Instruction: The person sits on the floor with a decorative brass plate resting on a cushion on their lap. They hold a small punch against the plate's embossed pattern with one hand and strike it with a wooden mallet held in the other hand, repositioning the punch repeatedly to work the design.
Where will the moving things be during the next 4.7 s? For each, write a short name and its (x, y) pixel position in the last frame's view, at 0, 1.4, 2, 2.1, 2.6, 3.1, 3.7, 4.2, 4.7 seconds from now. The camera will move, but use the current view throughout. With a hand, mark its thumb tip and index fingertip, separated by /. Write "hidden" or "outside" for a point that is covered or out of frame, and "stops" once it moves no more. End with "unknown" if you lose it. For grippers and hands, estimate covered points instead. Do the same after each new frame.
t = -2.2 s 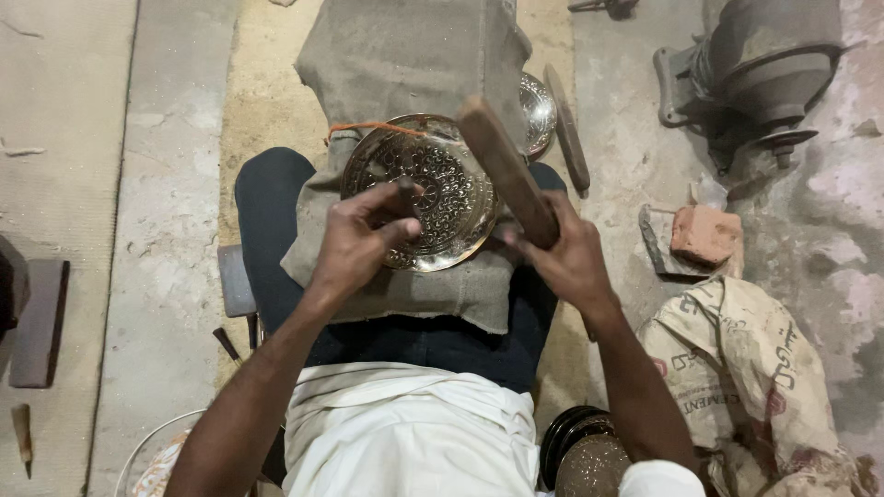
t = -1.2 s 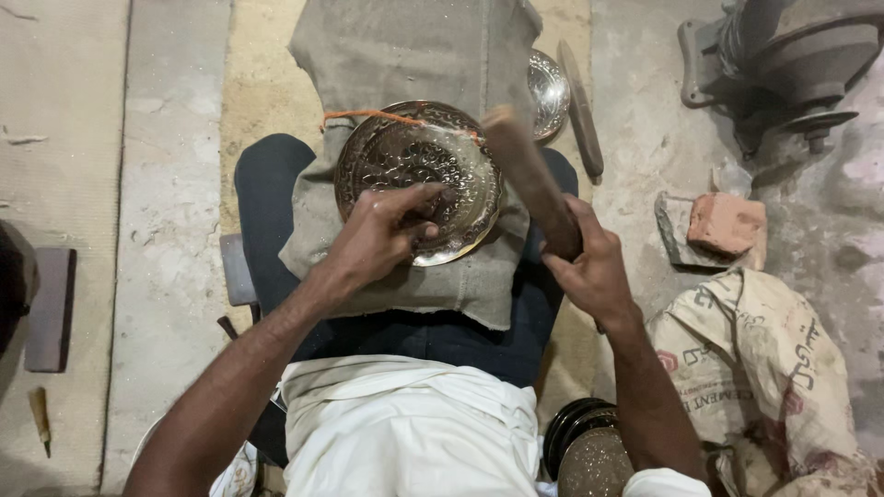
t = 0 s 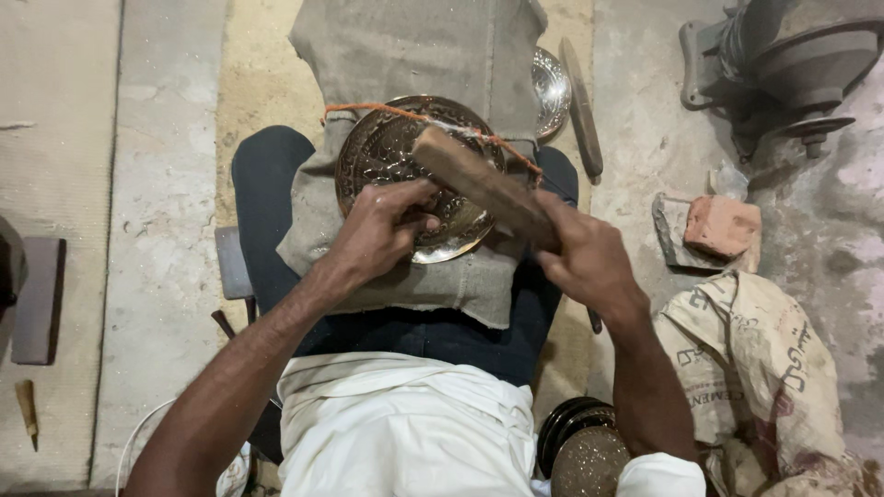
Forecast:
wooden mallet stick: (495, 191) (512, 149) (483, 176) (476, 150) (487, 103) (458, 136) (461, 150) (465, 139) (461, 160)
small metal punch: (430, 195) (418, 187) (407, 198) (414, 189) (411, 191) (411, 191) (411, 188) (411, 184) (394, 200)
left hand: (434, 222)/(441, 202) (417, 212)/(425, 177) (421, 216)/(421, 188) (415, 219)/(420, 183) (409, 217)/(412, 184) (398, 219)/(413, 183) (400, 218)/(413, 185) (402, 213)/(414, 187) (395, 222)/(406, 198)
right hand: (541, 253)/(536, 194) (542, 220)/(545, 153) (546, 203)/(512, 161) (530, 200)/(508, 143) (526, 178)/(524, 124) (523, 198)/(497, 131) (530, 190)/(500, 131) (525, 202)/(499, 129) (524, 203)/(502, 140)

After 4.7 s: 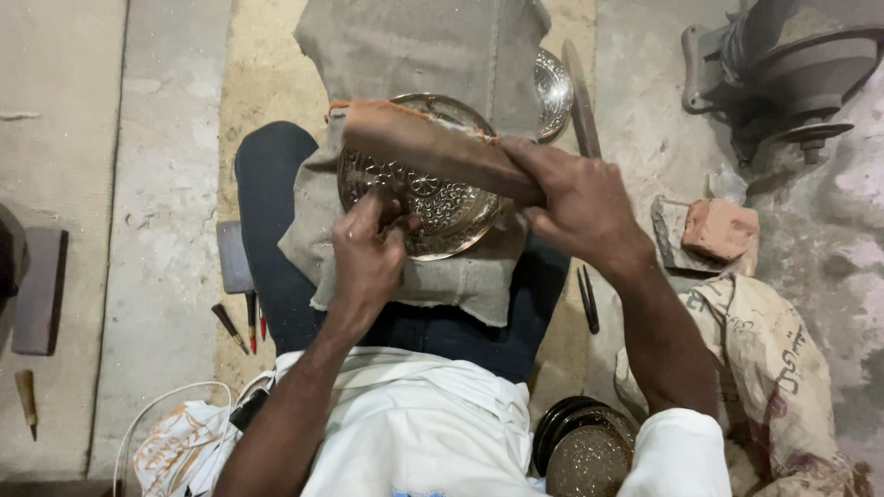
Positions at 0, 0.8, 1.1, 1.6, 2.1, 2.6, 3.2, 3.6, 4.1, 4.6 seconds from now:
wooden mallet stick: (463, 159) (492, 174) (476, 162) (456, 137) (469, 161) (468, 150) (547, 166) (546, 222) (532, 240) (557, 212)
small metal punch: (395, 197) (388, 202) (396, 192) (394, 192) (391, 203) (315, 169) (467, 189) (473, 203) (468, 202) (466, 195)
left hand: (396, 219)/(407, 196) (395, 217)/(403, 196) (385, 220)/(400, 194) (396, 215)/(401, 189) (394, 217)/(403, 200) (350, 195)/(332, 158) (449, 216)/(476, 182) (451, 218)/(480, 198) (446, 217)/(475, 209) (452, 223)/(472, 186)
right hand: (525, 203)/(504, 139) (528, 198)/(501, 159) (517, 187)/(494, 146) (521, 195)/(500, 142) (528, 205)/(502, 153) (494, 213)/(501, 167) (526, 235)/(564, 180) (547, 278)/(567, 238) (549, 295)/(559, 255) (565, 259)/(587, 224)

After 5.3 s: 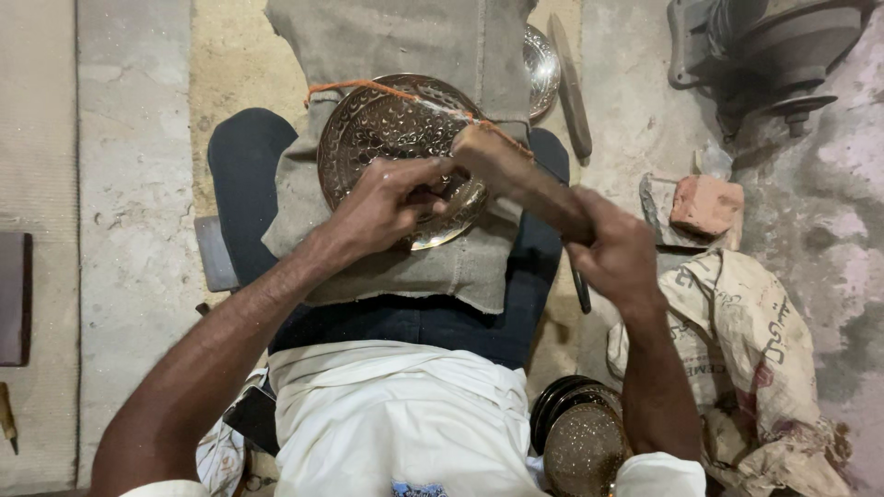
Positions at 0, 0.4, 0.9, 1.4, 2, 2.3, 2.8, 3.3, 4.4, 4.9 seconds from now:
wooden mallet stick: (528, 186) (540, 175) (518, 196) (525, 195) (538, 189) (625, 145) (526, 169) (542, 111) (539, 119) (498, 169)
left hand: (444, 203)/(459, 168) (446, 205)/(462, 164) (440, 198)/(463, 171) (440, 202)/(461, 173) (435, 192)/(454, 159) (431, 196)/(456, 161) (437, 194)/(451, 161) (432, 191)/(448, 157) (428, 192)/(444, 158) (428, 188)/(445, 175)
right hand: (568, 233)/(568, 194) (564, 237)/(560, 192) (560, 235)/(559, 206) (546, 240)/(556, 204) (544, 240)/(567, 200) (556, 205)/(580, 192) (567, 218)/(571, 170) (537, 187)/(549, 147) (546, 201)/(545, 151) (566, 206)/(543, 173)

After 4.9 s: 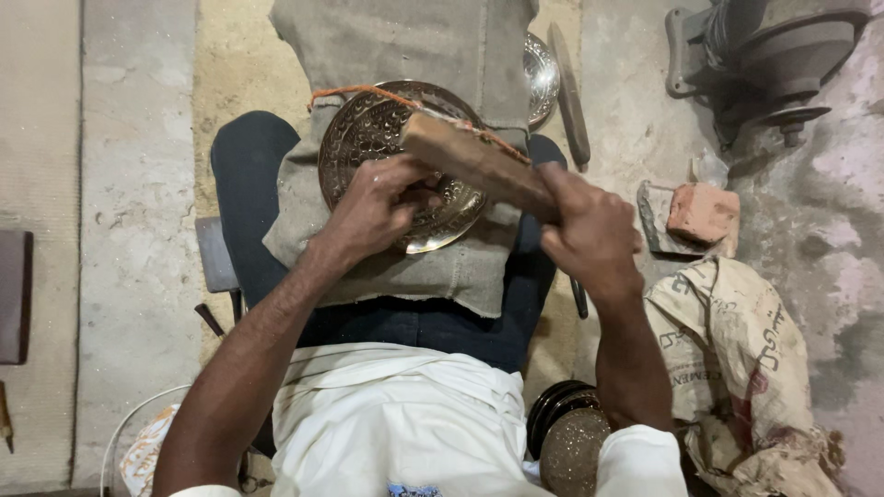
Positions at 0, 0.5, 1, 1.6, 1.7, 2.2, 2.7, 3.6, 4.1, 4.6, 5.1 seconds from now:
wooden mallet stick: (497, 174) (645, 180) (526, 110) (458, 155) (462, 160) (481, 169) (476, 162) (464, 172) (464, 167) (476, 152) (496, 163)
small metal punch: (431, 177) (421, 165) (406, 167) (417, 181) (417, 181) (426, 184) (408, 176) (404, 182) (404, 179) (415, 174) (418, 166)
left hand: (427, 192)/(445, 179) (426, 192)/(435, 160) (413, 190)/(424, 161) (409, 206)/(429, 176) (413, 207)/(432, 177) (414, 210)/(435, 183) (413, 207)/(416, 170) (405, 199)/(416, 180) (396, 202)/(417, 175) (389, 202)/(418, 173) (406, 209)/(420, 166)
right hand: (564, 212)/(542, 179) (512, 214)/(532, 201) (494, 202)/(527, 165) (527, 214)/(518, 169) (528, 218)/(516, 173) (523, 236)/(521, 198) (535, 211)/(529, 183) (523, 218)/(519, 185) (521, 215)/(526, 193) (511, 219)/(516, 189) (501, 252)/(521, 217)

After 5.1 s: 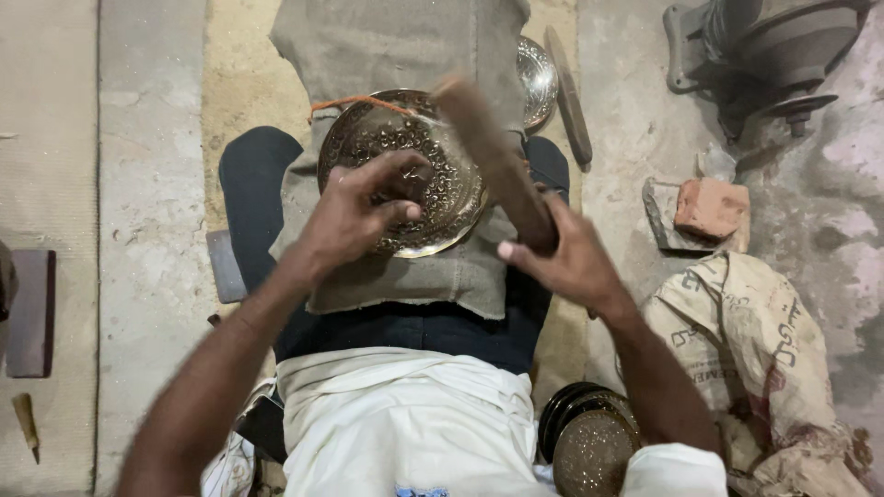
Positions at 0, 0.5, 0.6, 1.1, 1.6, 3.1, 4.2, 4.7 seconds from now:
wooden mallet stick: (497, 166) (524, 254) (555, 249) (507, 258) (515, 264) (507, 272) (477, 162) (476, 153)
small metal punch: (420, 173) (443, 191) (446, 190) (444, 186) (445, 188) (451, 202) (418, 187) (401, 178)
left hand: (409, 215)/(422, 172) (423, 224)/(446, 193) (427, 223)/(451, 192) (425, 219)/(447, 190) (422, 215)/(447, 191) (424, 220)/(454, 206) (412, 206)/(434, 182) (400, 204)/(412, 174)
right hand: (506, 254)/(524, 219) (510, 302)/(510, 284) (517, 297)/(527, 270) (491, 317)/(515, 283) (503, 318)/(510, 295) (485, 323)/(496, 288) (538, 222)/(523, 172) (540, 204)/(528, 150)

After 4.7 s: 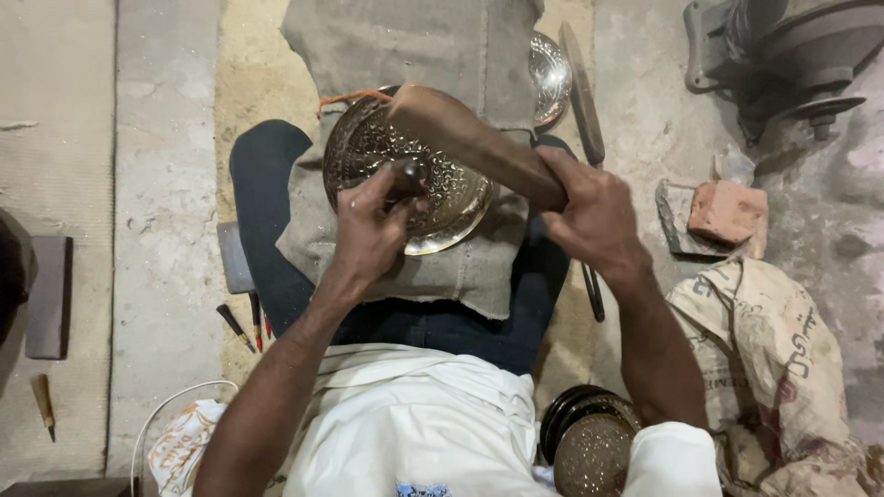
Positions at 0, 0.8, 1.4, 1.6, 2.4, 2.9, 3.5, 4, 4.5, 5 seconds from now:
wooden mallet stick: (486, 150) (466, 139) (493, 158) (496, 161) (476, 140) (517, 100) (469, 150) (472, 152) (466, 173) (484, 148)
right hand: (550, 204)/(539, 149) (534, 157)/(513, 141) (540, 180)/(522, 150) (532, 182)/(526, 159) (528, 211)/(517, 146) (515, 197)/(521, 135) (533, 215)/(518, 146) (521, 226)/(517, 158) (535, 223)/(518, 171) (524, 212)/(519, 162)

